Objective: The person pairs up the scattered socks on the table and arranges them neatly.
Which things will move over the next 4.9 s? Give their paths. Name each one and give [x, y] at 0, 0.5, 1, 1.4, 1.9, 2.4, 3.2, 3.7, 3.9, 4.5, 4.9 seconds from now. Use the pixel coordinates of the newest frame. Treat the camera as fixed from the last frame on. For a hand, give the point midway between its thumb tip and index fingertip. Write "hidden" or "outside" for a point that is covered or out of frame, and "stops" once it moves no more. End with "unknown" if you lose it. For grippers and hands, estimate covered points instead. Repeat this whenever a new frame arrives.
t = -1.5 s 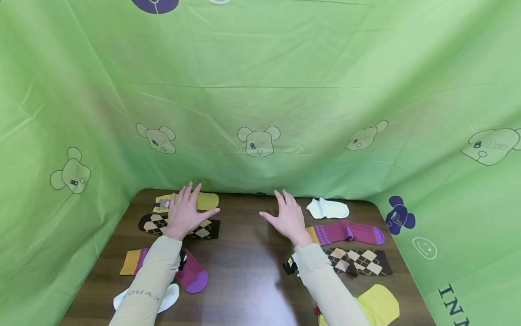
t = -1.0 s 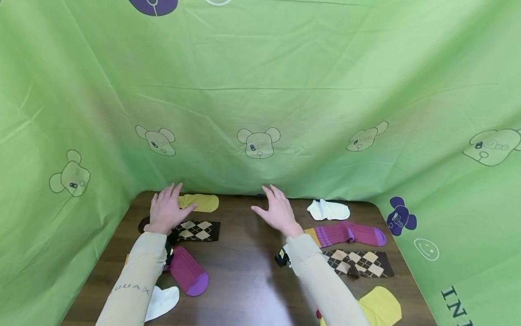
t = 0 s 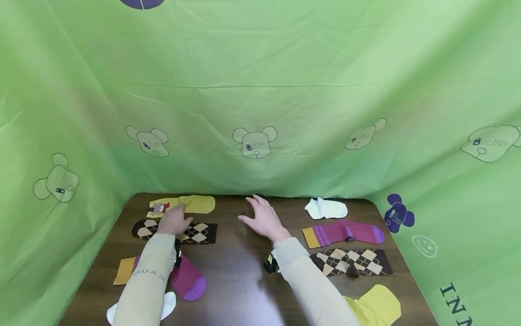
yellow sock with cartoon figure: [182, 203] [192, 205] [211, 212] [213, 215] [215, 215] [217, 217] [220, 218] [223, 216] [225, 215] [239, 207] [247, 208]
left hand: [191, 212] [202, 216] [219, 220] [203, 210] [193, 213] [194, 217] [203, 202] [209, 197] [209, 197] [209, 201] [213, 202]
right hand: [248, 208] [246, 208] [246, 216] [245, 222] [249, 226] [252, 225] [252, 227] [255, 222] [258, 215] [278, 209] [287, 209]

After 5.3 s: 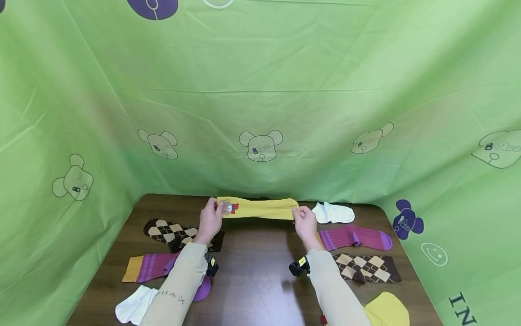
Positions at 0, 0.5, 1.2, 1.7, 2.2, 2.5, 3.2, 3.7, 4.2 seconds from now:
yellow sock with cartoon figure: [258, 208] [265, 209] [269, 207] [268, 214] stops
left hand: [225, 203] [230, 205] [237, 202] [238, 209] [237, 216] [239, 218] [239, 218] [240, 211] [242, 206]
right hand: [299, 211] [305, 211] [309, 209] [306, 213] [308, 220] [302, 221] [299, 222] [300, 215] [300, 210]

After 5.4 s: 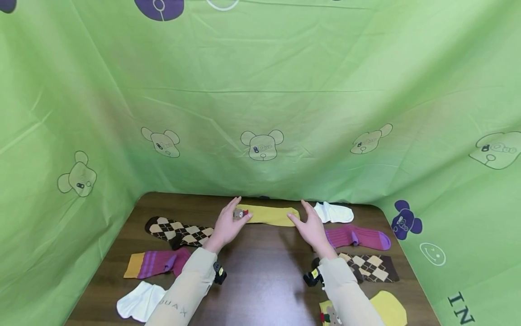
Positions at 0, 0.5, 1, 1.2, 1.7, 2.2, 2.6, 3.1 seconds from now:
left hand: [250, 206] [255, 211] [261, 217] [265, 222] [279, 235] [288, 248] [299, 264] [319, 291]
right hand: [302, 207] [307, 208] [318, 213] [325, 216] [343, 226] [362, 233] [371, 239] [386, 248]

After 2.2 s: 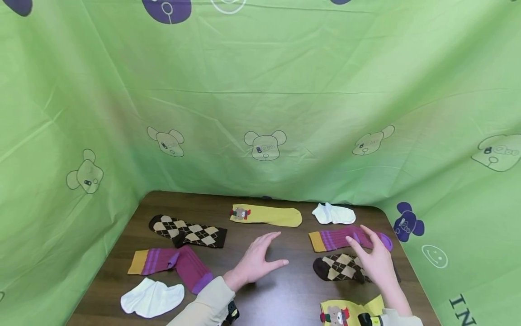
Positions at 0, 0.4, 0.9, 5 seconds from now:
yellow sock with cartoon figure: [361, 312] [361, 312] [361, 312] [351, 306]
left hand: [290, 247] [300, 263] [320, 290] [316, 296]
right hand: [363, 233] [372, 240] [387, 248] unknown

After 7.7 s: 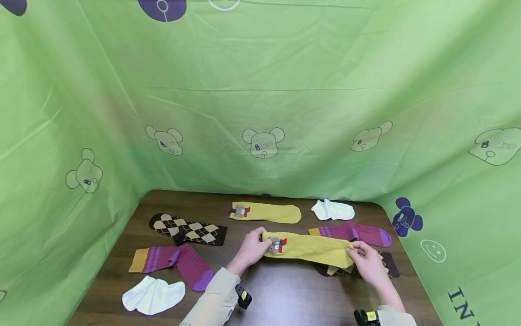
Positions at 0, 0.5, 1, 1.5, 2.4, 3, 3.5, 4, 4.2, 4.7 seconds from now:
yellow sock with cartoon figure: [309, 248] [302, 245] [297, 242] [295, 241] [289, 238] [285, 237] [281, 232] [277, 228] [274, 225] [269, 216]
left hand: [275, 243] [268, 241] [265, 236] [261, 232] [254, 228] [251, 227] [246, 225] [243, 221] [241, 218] [236, 209]
right hand: [355, 251] [348, 248] [345, 245] [343, 245] [336, 242] [332, 240] [328, 235] [322, 232] [319, 230] [313, 220]

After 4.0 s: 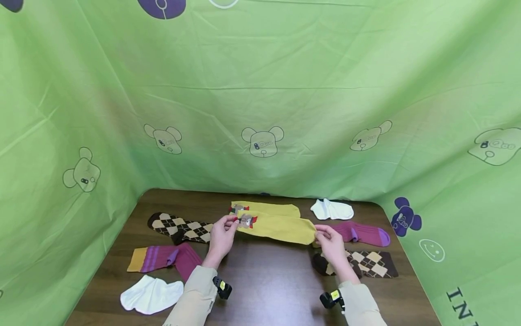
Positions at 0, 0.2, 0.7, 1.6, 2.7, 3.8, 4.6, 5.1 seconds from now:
yellow sock with cartoon figure: [276, 227] [273, 225] [268, 215] [265, 206] stops
left hand: [242, 220] [240, 217] [235, 209] [236, 200] [235, 210] [238, 210] [238, 204] [243, 201]
right hand: [321, 231] [318, 230] [312, 220] [306, 204] [299, 212] [299, 218] [304, 212] [304, 208]

